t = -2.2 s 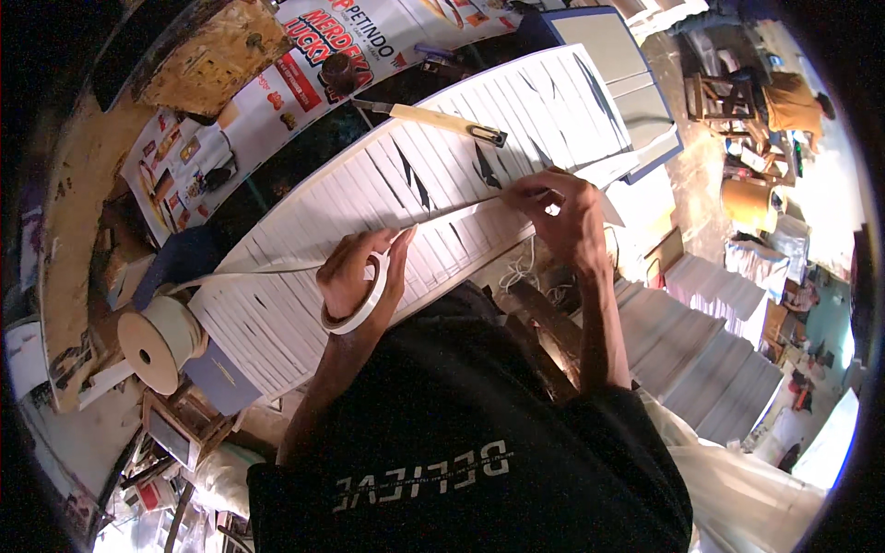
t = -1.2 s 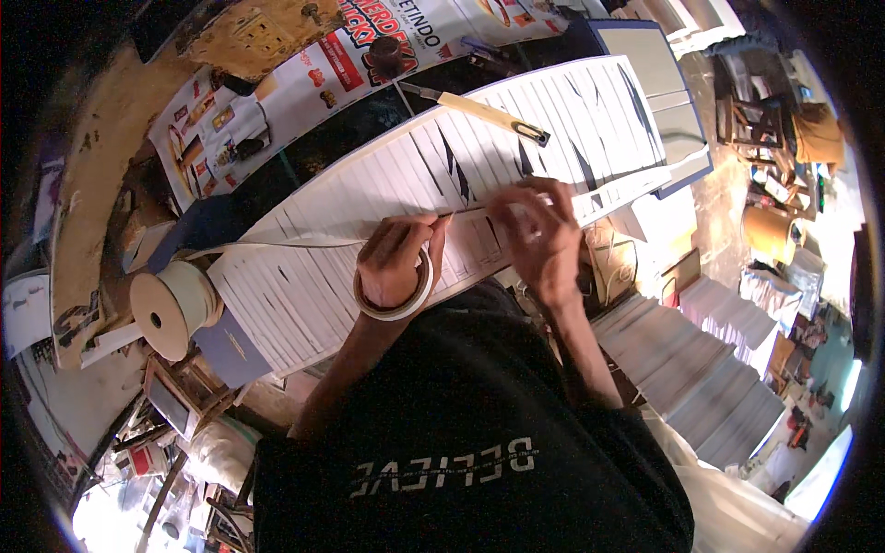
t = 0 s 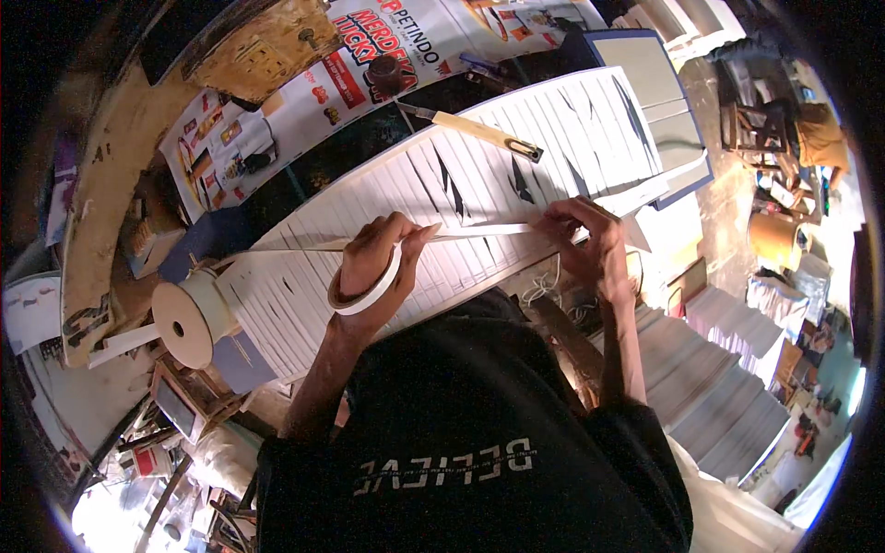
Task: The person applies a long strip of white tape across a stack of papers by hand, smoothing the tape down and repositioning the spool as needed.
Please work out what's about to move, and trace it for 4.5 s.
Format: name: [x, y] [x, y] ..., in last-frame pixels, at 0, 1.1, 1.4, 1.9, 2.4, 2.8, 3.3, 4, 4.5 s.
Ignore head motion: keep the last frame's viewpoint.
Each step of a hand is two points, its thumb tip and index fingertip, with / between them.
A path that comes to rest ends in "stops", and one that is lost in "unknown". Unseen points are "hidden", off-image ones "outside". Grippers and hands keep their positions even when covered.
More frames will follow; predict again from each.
cardboard spool of ribbon: [191, 319] [191, 319] [191, 319] [191, 319] [191, 319] [197, 329] [207, 343] [185, 333] [163, 340]
white tape roll: [366, 281] [381, 300] [386, 302] [408, 289] [432, 271] [452, 270] [447, 270] [449, 270] hidden
long white ribbon strip: [445, 232] [446, 236] [450, 236] [405, 242] [334, 236] [337, 262] [374, 275] [373, 287] [378, 308]
left hand: [427, 231]/[414, 237] [430, 251]/[423, 250] [435, 248]/[426, 254] [447, 249]/[437, 252] [461, 242]/[451, 227] [485, 246]/[483, 229] [481, 252]/[483, 229] [486, 277]/[483, 253] [473, 249]/[470, 232]
right hand: [545, 224]/[549, 212] [532, 228]/[542, 215] [527, 230]/[545, 215] [460, 219]/[452, 194] [226, 255]/[240, 239] [241, 288]/[228, 283] [190, 317]/[176, 293] [168, 318]/[157, 284] [176, 342]/[168, 318]

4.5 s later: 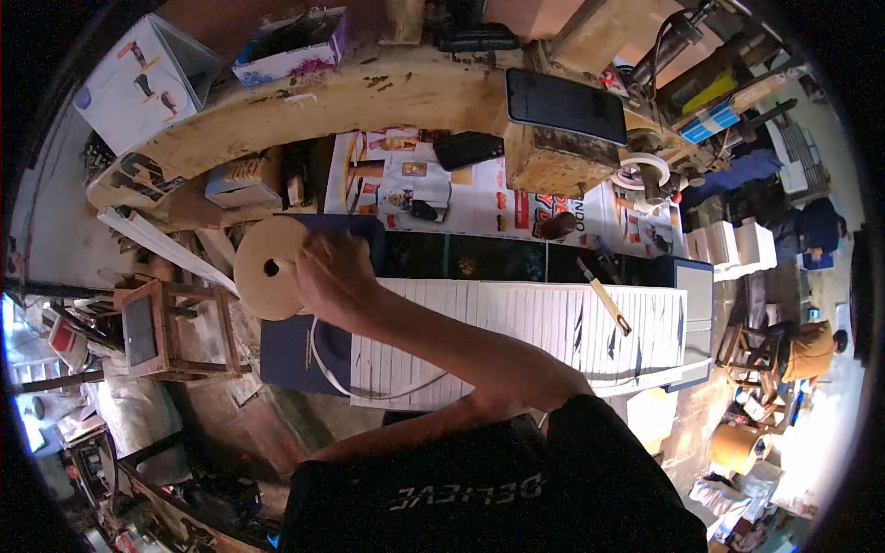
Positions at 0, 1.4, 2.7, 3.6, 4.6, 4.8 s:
white tape roll: hidden [530, 378] [542, 382] [529, 381] [545, 398] [548, 399]
long white ribbon strip: [422, 386] [574, 368] [587, 365] [578, 368] [544, 361] [534, 357]
left hand: [525, 382]/[532, 369] [570, 377]/[567, 374] [580, 369]/[577, 369] [570, 375]/[572, 367] [579, 378]/[579, 375] [586, 378]/[583, 376]
right hand: [272, 280]/[285, 255] [589, 375]/[592, 368] [628, 379]/[635, 372] [620, 380]/[623, 363] [626, 390]/[634, 370] [620, 387]/[633, 374]

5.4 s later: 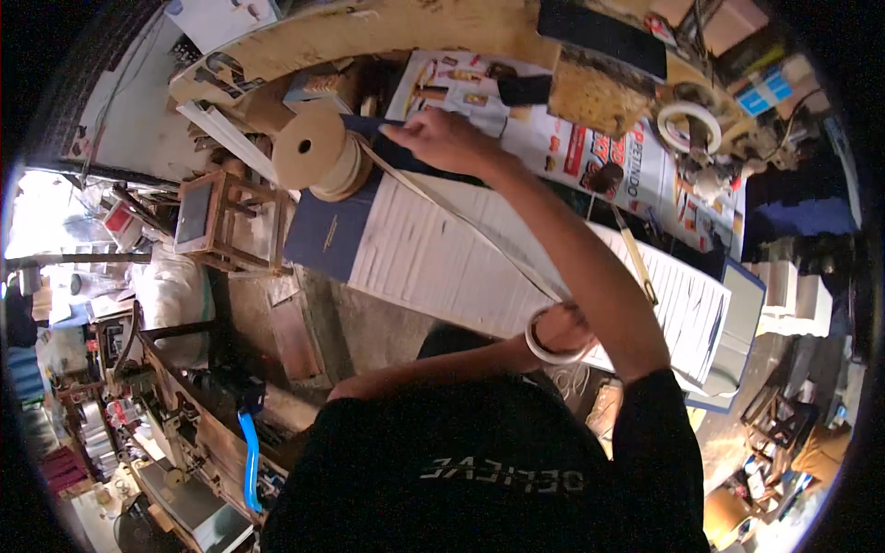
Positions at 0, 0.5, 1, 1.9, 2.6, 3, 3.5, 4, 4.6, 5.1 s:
cardboard spool of ribbon: [319, 155] [320, 160] [320, 157] [330, 199] [324, 156] [309, 197] stops
white tape roll: [557, 336] [569, 341] [572, 348] [569, 346] [575, 352] [572, 350] [542, 335] [535, 316] [562, 329] [553, 334]
long white ribbon strip: [505, 259] [528, 267] [521, 279] [542, 274] [552, 282] [548, 273] [579, 312] [605, 322] [613, 330] [618, 325]
left hand: [593, 335]/[598, 324] [610, 339]/[614, 329] [592, 347]/[599, 335] [590, 354]/[599, 342] [597, 366]/[607, 353] [601, 359]/[611, 344] [586, 346]/[596, 335] [586, 335]/[592, 325] [605, 330]/[593, 321] [595, 328]/[602, 323]
right hand: [377, 133]/[417, 155] [302, 150]/[351, 105] [294, 212]/[289, 182] [316, 197]/[353, 159] [303, 218]/[296, 191] [276, 249]/[284, 234] [616, 353]/[624, 335] [655, 362]/[658, 350] [656, 370]/[665, 358] [657, 369]/[667, 358]

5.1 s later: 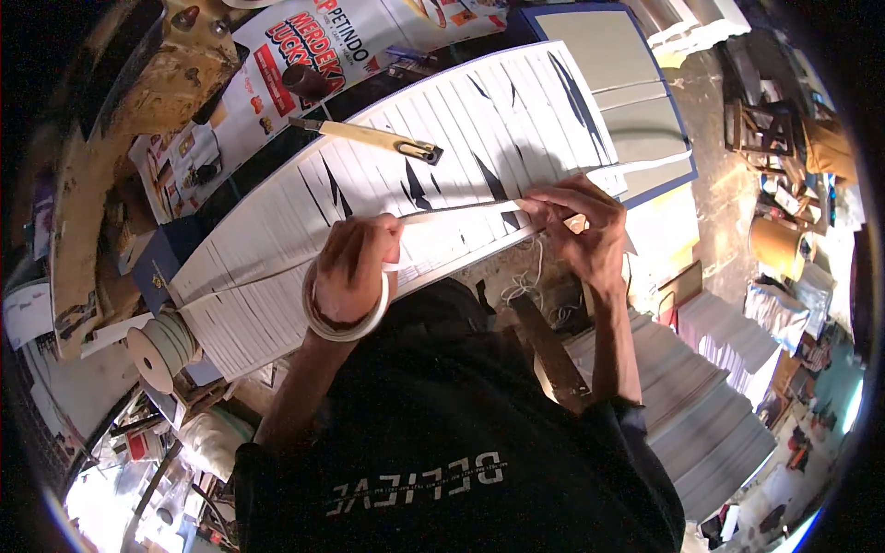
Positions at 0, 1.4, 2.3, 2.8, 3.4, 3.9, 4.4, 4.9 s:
white tape roll: [346, 301] [356, 289] [326, 288] [333, 283] [324, 300] [335, 301] [345, 301] [328, 311]
long white ribbon strip: [422, 216] [431, 216] [401, 223] [407, 218] [399, 228] [397, 229] [388, 229] [383, 235]
left hand: [401, 242]/[389, 240] [418, 231]/[395, 240] [383, 247]/[374, 236] [394, 231]/[377, 232] [387, 250]/[373, 234] [390, 245]/[377, 244] [393, 239]/[382, 240] [375, 251]/[363, 249]
right hand: [533, 209]/[532, 189] [516, 211]/[531, 196] [502, 205]/[507, 190] [498, 203]/[509, 192] [481, 210]/[468, 197] [503, 209]/[492, 191] [425, 230]/[408, 214] [463, 216]/[453, 204]

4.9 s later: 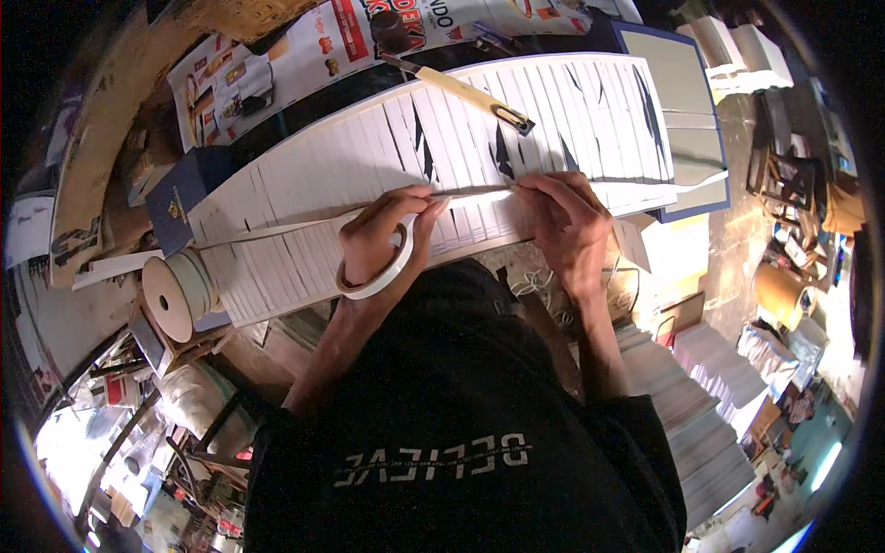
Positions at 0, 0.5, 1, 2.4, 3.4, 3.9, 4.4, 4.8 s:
cardboard spool of ribbon: [178, 293] [178, 293] [178, 293] [186, 296] [154, 254] stops
white tape roll: [376, 261] [387, 262] [342, 280] [416, 226] [420, 245] [326, 267] [359, 256] [408, 230]
long white ribbon strip: [449, 194] [454, 192] [411, 204] [342, 205] [459, 227] [407, 218] [453, 193] [490, 177]
left hand: [438, 208]/[426, 203] [440, 202]/[428, 203] [402, 226]/[385, 215] [439, 199]/[434, 179] [450, 229]/[441, 219] [379, 233]/[379, 223] [438, 219]/[423, 212] [473, 189]/[457, 189]
right hand: [529, 192]/[525, 178] [525, 193]/[520, 179] [508, 194]/[498, 182] [176, 283]/[163, 252] [144, 234]/[149, 215] [427, 228]/[423, 210] [564, 206]/[558, 187] [587, 193]/[583, 176]

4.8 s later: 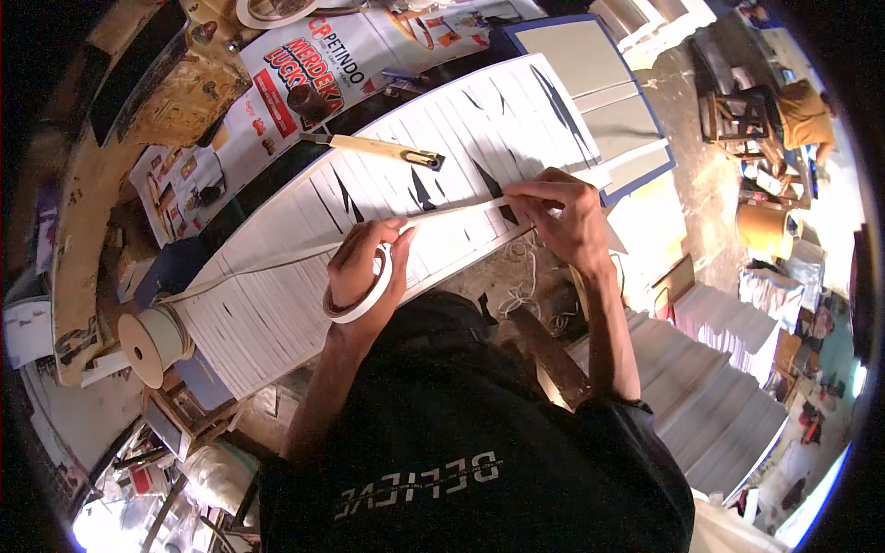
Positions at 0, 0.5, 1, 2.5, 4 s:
white tape roll: [359, 285] [360, 281] [356, 277] [341, 296] [320, 303]
long white ribbon strip: [422, 217] [422, 214] [416, 218] [394, 222] [379, 229]
left hand: [408, 232]/[394, 237] [407, 225]/[396, 229] [405, 231]/[392, 224] [383, 238]/[373, 240] [364, 241]/[348, 250]
right hand: [520, 203]/[510, 188] [519, 203]/[510, 186] [458, 214]/[452, 198] [491, 208]/[488, 190] [457, 218]/[471, 199]

